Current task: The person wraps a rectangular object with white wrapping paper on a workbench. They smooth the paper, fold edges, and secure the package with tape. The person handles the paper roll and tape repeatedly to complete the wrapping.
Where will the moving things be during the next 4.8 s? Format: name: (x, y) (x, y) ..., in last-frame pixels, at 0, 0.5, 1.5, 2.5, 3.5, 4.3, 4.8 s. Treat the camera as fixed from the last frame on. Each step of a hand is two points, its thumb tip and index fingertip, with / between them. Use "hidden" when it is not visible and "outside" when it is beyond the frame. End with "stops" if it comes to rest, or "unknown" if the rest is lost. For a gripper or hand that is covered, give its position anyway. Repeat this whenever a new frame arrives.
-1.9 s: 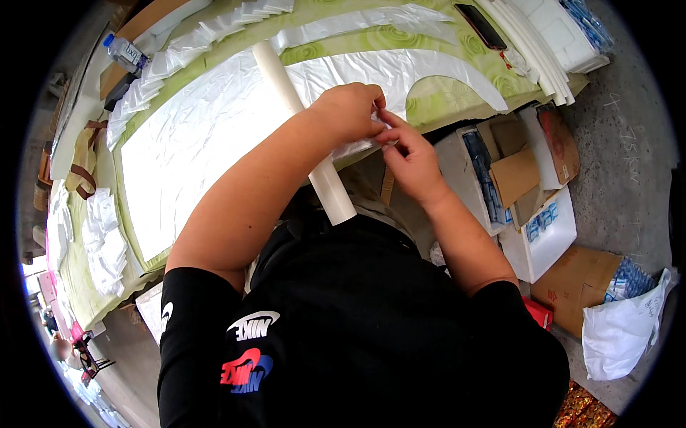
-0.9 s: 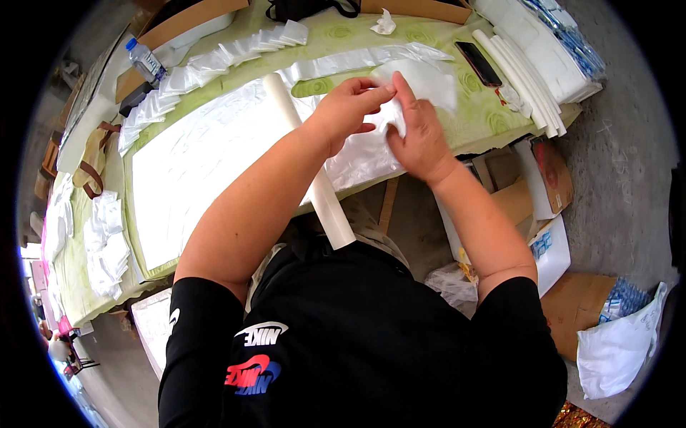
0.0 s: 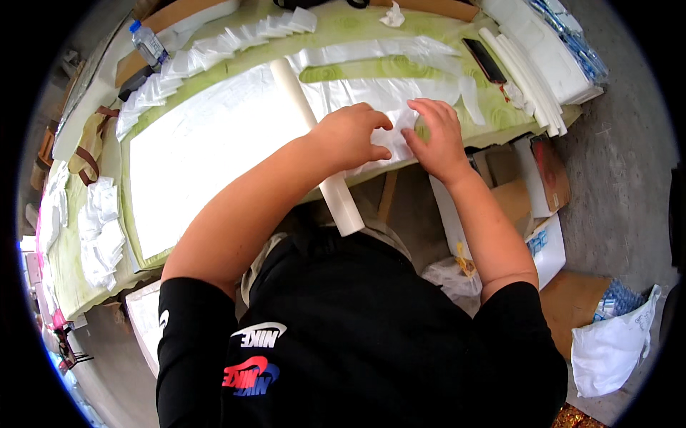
white rolling tube: (316, 144) (316, 144) (316, 144) (316, 144) (316, 144) (282, 152) (262, 157)
thin white plastic apron sheet: (268, 137) (269, 141) (265, 137) (271, 128) (250, 157) (229, 150) (223, 153)
left hand: (381, 155)/(384, 128) (378, 150)/(376, 121) (368, 120)/(364, 114) (401, 81)/(388, 80) (248, 138)/(243, 117) (292, 139)/(294, 122) (266, 161)/(264, 132)
right hand: (409, 129)/(414, 100) (406, 157)/(403, 146) (403, 152)/(399, 145) (393, 105)/(398, 53) (371, 150)/(363, 136) (318, 161)/(308, 145) (319, 67)/(333, 57)

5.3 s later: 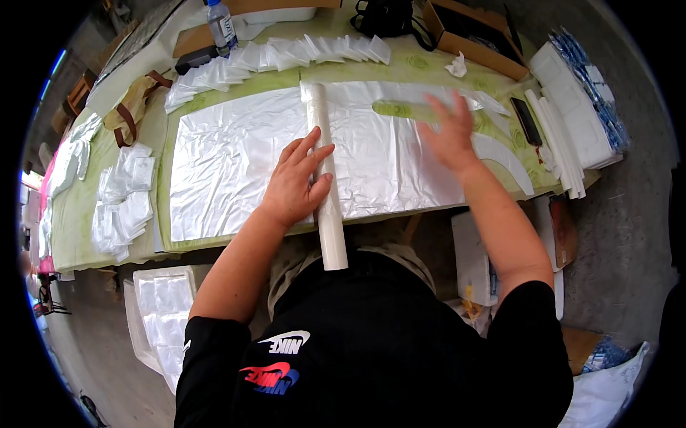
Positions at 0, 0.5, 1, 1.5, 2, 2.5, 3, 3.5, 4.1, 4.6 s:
white rolling tube: (326, 174) (319, 173) (280, 179) (221, 177) (180, 194) (283, 143) (335, 140) (353, 160) (375, 146) (396, 115)
thin white plastic apron sheet: (281, 156) (260, 163) (230, 175) (202, 172) (177, 180) (276, 123) (328, 122) (321, 117) (312, 153) (320, 180)
left hand: (326, 177)/(330, 147) (300, 159)/(301, 130) (279, 169)/(281, 149) (245, 181)/(245, 150) (190, 183)/(167, 157) (276, 128)/(251, 96) (350, 136)/(311, 98) (332, 103)/(293, 80) (321, 140)/(319, 129) (327, 178)/(329, 166)
right hand: (417, 124)/(427, 95) (330, 194)/(314, 159) (293, 232)/(283, 218) (325, 237)/(317, 231) (343, 231)/(337, 226) (309, 237)/(312, 184) (349, 227)/(361, 176) (398, 257)/(402, 201) (433, 208)/(430, 171) (436, 164)/(435, 135)

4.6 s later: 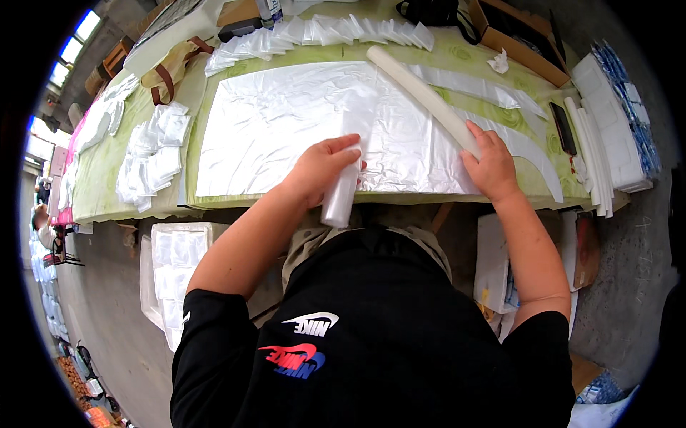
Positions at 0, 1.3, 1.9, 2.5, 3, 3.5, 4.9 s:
thin white plastic apron sheet: (349, 155) (387, 169) (390, 133) (385, 131) (388, 150) (398, 173) (392, 154)
left hand: (356, 153)/(360, 143) (363, 239)/(382, 198) (375, 169)/(368, 148) (368, 162)/(367, 144) (385, 197)/(392, 148) (374, 182)/(394, 166) (374, 198)/(371, 164)
right hand: (466, 154)/(468, 125) (405, 181)/(386, 170) (398, 151)/(401, 152) (396, 145)/(406, 130) (403, 172)/(409, 153) (420, 192)/(410, 174) (410, 164)/(408, 132)

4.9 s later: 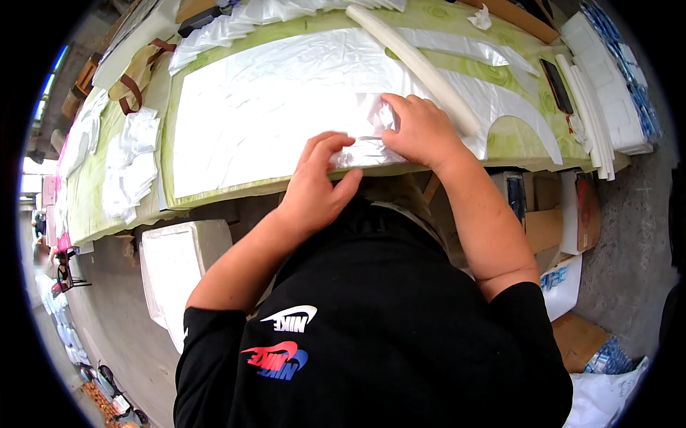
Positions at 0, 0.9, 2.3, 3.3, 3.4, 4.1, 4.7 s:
white rolling tube: (418, 66) (418, 66) (406, 52) (430, 65) (425, 64) (394, 94) (393, 103)
thin white plastic apron sheet: (370, 123) (370, 147) hidden hidden hidden hidden hidden
thin white plastic apron sheet: (322, 102) (322, 102) (330, 90) (325, 76) (325, 82) (325, 82) (349, 89)
left hand: (354, 173)/(348, 137) (335, 107)/(329, 94) (329, 156)/(331, 133) (331, 123)/(335, 94) (336, 120)/(340, 90) (356, 123)/(355, 85) (449, 130)/(450, 117)
right hand: (392, 132)/(387, 97) (390, 147)/(399, 119) (413, 74)/(411, 55) (460, 127)/(453, 97) (459, 135)/(452, 103) (407, 147)/(414, 112) (457, 159)/(450, 147)

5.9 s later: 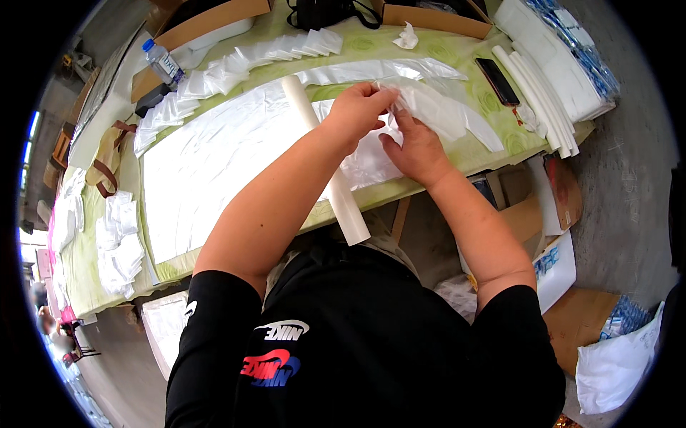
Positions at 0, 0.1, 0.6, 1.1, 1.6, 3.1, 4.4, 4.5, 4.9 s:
white rolling tube: (326, 158) (326, 158) (326, 158) (326, 158) (326, 158) (265, 177) (257, 179) (245, 184) (225, 196)
thin white plastic apron sheet: (279, 144) (277, 148) (267, 156) (258, 157) (250, 165) (229, 167) (221, 171) (201, 182) (185, 190)
left hand: (394, 93)/(389, 93) (373, 87)/(371, 88) (368, 113)/(366, 111) (209, 152)/(211, 152) (277, 159)/(269, 132) (288, 168)/(282, 141) (275, 176)/(266, 143) (263, 172)/(250, 138) (235, 174)/(242, 162)
right hand: (388, 134)/(397, 90) (399, 127)/(422, 89) (370, 155)/(370, 96) (453, 125)/(477, 106) (372, 199)/(368, 179) (332, 204)/(325, 182) (311, 126)/(316, 93) (285, 154)/(276, 119) (256, 217)/(245, 207)

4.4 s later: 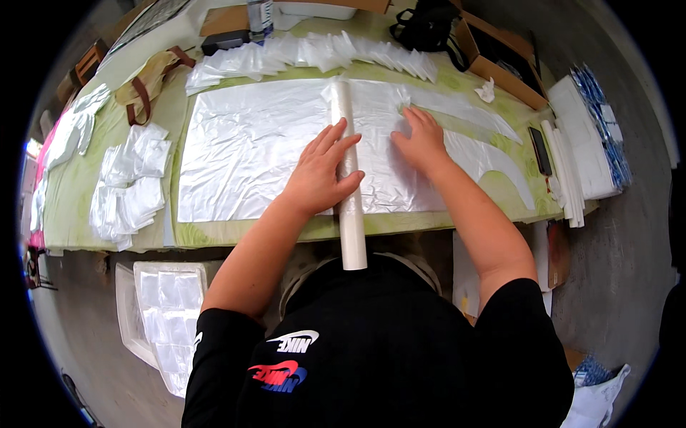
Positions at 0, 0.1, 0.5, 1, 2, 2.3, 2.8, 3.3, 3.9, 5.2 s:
white rolling tube: (348, 171) (342, 172) (320, 175) (262, 174) (178, 171) (279, 151) (332, 153) (426, 215) (369, 149) (422, 127)
thin white plastic apron sheet: (295, 148) (284, 152) (264, 151) (234, 156) (181, 151) (272, 120) (324, 121) (311, 107) (325, 162) (369, 155)
left hand: (353, 173)/(354, 138) (347, 165)/(345, 128) (317, 157)/(323, 148) (257, 171)/(252, 149) (193, 158)/(180, 152) (267, 130)/(281, 121) (346, 150)/(313, 99) (332, 108)/(314, 91) (338, 178)/(337, 169) (356, 192)/(351, 159)
right hand: (387, 136)/(399, 108) (366, 155)/(369, 119) (329, 208)/(323, 195) (300, 241)/(295, 235) (325, 251)/(320, 241) (310, 245)/(308, 194) (343, 228)/(350, 184) (465, 280)/(457, 257) (420, 188)/(423, 166) (379, 185)/(381, 176)

